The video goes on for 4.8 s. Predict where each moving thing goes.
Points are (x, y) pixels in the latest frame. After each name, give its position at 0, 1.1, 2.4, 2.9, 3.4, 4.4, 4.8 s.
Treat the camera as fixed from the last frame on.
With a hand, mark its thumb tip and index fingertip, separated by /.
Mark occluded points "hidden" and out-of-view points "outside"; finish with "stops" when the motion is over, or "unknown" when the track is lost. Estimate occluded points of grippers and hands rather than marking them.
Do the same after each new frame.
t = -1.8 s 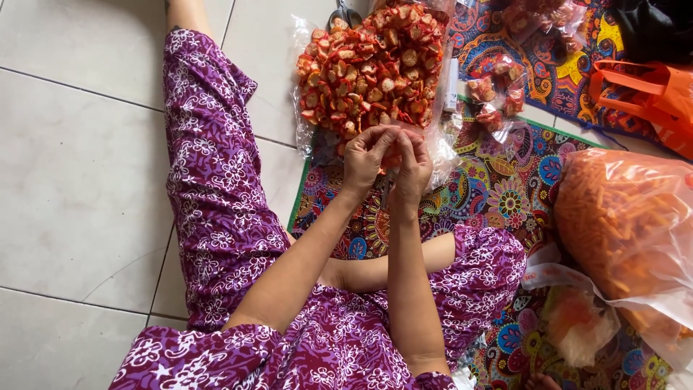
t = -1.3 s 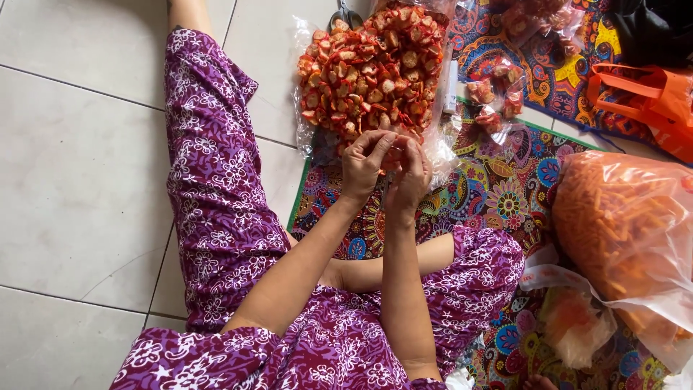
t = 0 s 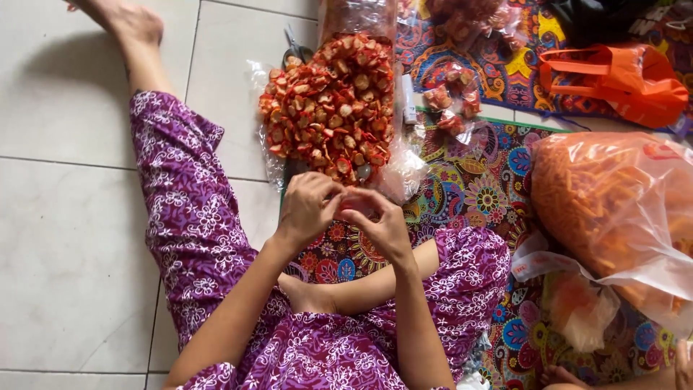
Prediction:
small clear bag of red chips: (353, 203) (406, 202) (465, 79) stops
small clear bag of red chips: hidden hidden hidden hidden (405, 171) (385, 156) (354, 165)
left hand: (343, 193)/(345, 192) (355, 160)/(356, 179) (293, 169)/(306, 163) (290, 169)/(302, 163) (291, 171)/(303, 166) (370, 166)/(349, 133) (343, 170)/(324, 147)
right hand: (336, 214)/(341, 194) (424, 190)/(427, 198) (400, 171)/(408, 171) (418, 178)/(416, 172) (410, 180)/(418, 179) (397, 166)/(405, 151) (367, 170)/(375, 149)

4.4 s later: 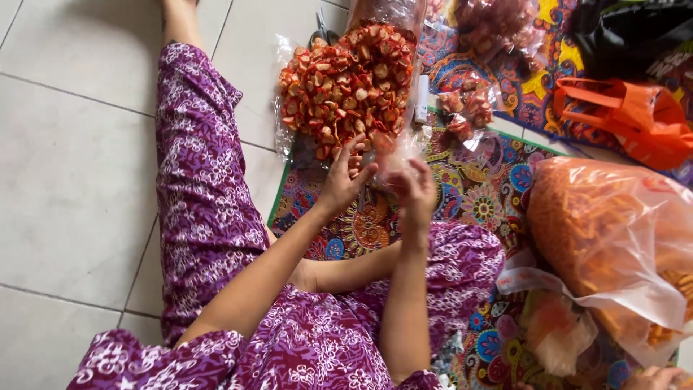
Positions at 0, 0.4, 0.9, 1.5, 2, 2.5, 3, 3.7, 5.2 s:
small clear bag of red chips: (394, 160) (363, 166) (364, 166) (370, 175) (386, 142) (370, 145) (367, 148) (364, 152) (357, 149)
left hand: (380, 164)/(364, 133) (352, 170)/(337, 145) (350, 160)/(332, 134) (356, 156)/(357, 140) (341, 146)/(341, 130) (367, 142)/(365, 141) (365, 151)/(363, 151) (366, 125)/(351, 129) (366, 134)/(355, 124)
right hand: (404, 171)/(413, 158) (374, 172)/(385, 155) (374, 179)/(387, 161) (374, 191)/(384, 172) (390, 156)/(401, 142) (362, 149)/(371, 130) (376, 140)/(385, 117) (372, 145)/(375, 147) (367, 146)/(385, 125)

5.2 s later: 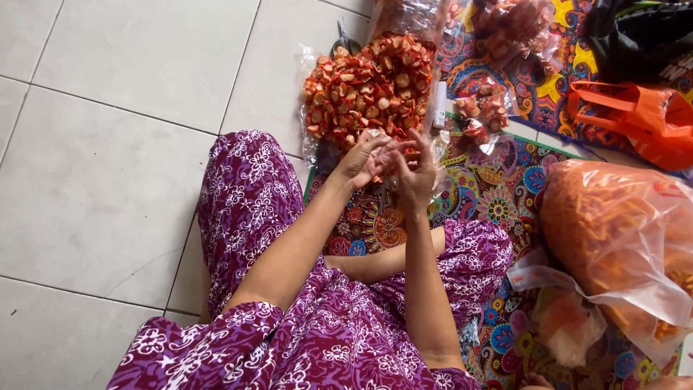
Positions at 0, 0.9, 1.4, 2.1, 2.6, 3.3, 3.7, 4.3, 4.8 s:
small clear bag of red chips: (379, 152) (346, 143) (325, 141) (341, 149) (347, 149) (352, 139) (351, 136) (353, 129) (344, 131)
metal spoon: hidden (391, 181) (426, 145) (415, 159) (408, 153) (416, 134) (401, 136) (408, 115) (412, 132)
left hand: (387, 138)/(375, 128) (352, 140)/(348, 139) (327, 136)/(325, 135) (330, 126)/(344, 139) (344, 125)/(345, 135) (343, 117)/(344, 133) (335, 108)/(343, 124) (345, 111)/(341, 123) (319, 111)/(347, 121)
right hand: (391, 149)/(408, 128) (393, 167)/(395, 160) (441, 146)/(445, 132) (431, 158)/(435, 145) (417, 149)/(424, 141) (448, 132)/(457, 122) (431, 127)/(438, 110) (444, 123)/(445, 104) (429, 141)/(429, 129)

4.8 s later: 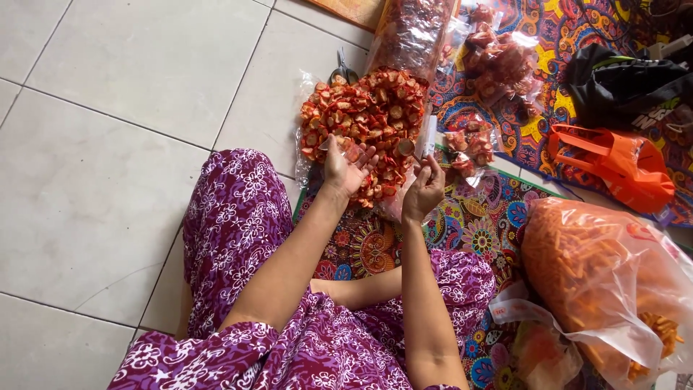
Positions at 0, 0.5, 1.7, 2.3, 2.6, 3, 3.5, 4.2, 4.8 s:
small clear bag of red chips: (348, 151) (347, 150) (373, 163) (370, 163) (365, 163) (360, 157) (357, 158) (339, 158) (343, 161)
metal spoon: (414, 156) (408, 153) (409, 176) (403, 176) (382, 179) (378, 183) (394, 175) (393, 175) (391, 169)
left hand: (326, 130)/(351, 142) (347, 131)/(345, 138) (366, 138)/(377, 153) (363, 145)/(368, 154) (347, 143)/(362, 151) (348, 139)/(365, 149) (338, 141)/(358, 146) (350, 152)/(334, 147) (328, 138)/(332, 147)
right hand: (429, 166)/(430, 155) (419, 159)/(422, 148) (435, 167)/(433, 155) (435, 165)/(433, 149) (410, 179)/(405, 163) (403, 195)/(395, 184) (429, 194)/(430, 179) (412, 176)/(414, 165) (415, 177)/(418, 168)

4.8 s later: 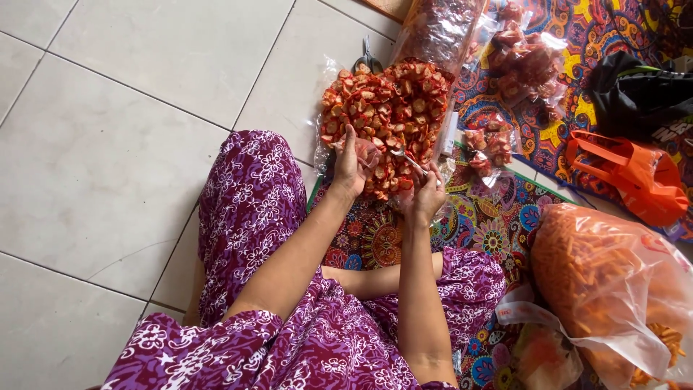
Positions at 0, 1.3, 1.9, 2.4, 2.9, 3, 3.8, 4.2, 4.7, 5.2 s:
small clear bag of red chips: (360, 151) (370, 150) (378, 160) (392, 170) (420, 155) (431, 172) (410, 170) (407, 175) (408, 169) (399, 164)
metal spoon: (412, 161) (426, 183) (392, 186) (404, 192) (423, 200) stops
left hand: (348, 127)/(349, 136) (367, 135)/(366, 140) (378, 143)/(375, 147) (381, 145)/(385, 154) (373, 151)/(375, 149) (377, 156)/(380, 150) (412, 161)/(413, 153) (415, 162)/(413, 163) (410, 151)/(410, 155) (408, 148)/(405, 149)
right hand: (431, 173)/(434, 164) (440, 202)/(437, 190) (377, 222)/(384, 199) (400, 167)/(405, 166) (423, 157)/(425, 158) (429, 163)/(436, 164) (422, 158)/(419, 156) (410, 165)/(412, 168) (407, 174)/(414, 161) (409, 184)/(426, 168)

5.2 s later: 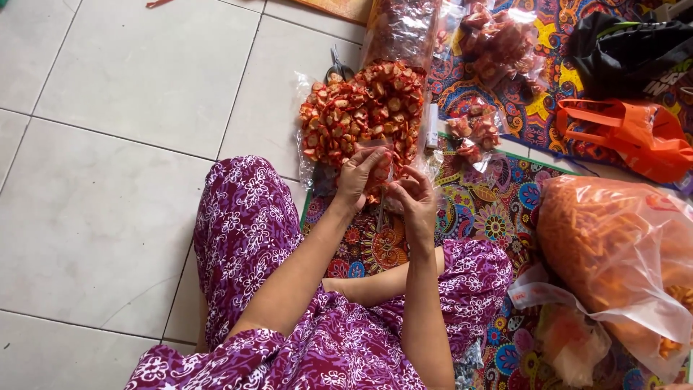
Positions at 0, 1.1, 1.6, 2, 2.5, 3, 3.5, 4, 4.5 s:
small clear bag of red chips: (378, 167) (387, 172) (385, 178) (389, 186) (389, 188) (385, 193) (383, 198) (377, 223) (385, 209)
left hand: (385, 150)/(383, 152) (391, 153)/(389, 152) (375, 155)/(377, 154) (387, 171)/(385, 169) (389, 178)/(386, 177) (387, 179)/(385, 176) (386, 183)/(384, 184) (361, 195)/(372, 192) (382, 208)/(378, 186)
right hand: (390, 186)/(405, 167) (391, 155)/(393, 154) (405, 165)/(405, 166) (404, 175)/(405, 173) (399, 180)/(398, 181) (391, 182)/(390, 181) (394, 197)/(396, 196) (388, 214)/(385, 217) (396, 198)/(393, 198)

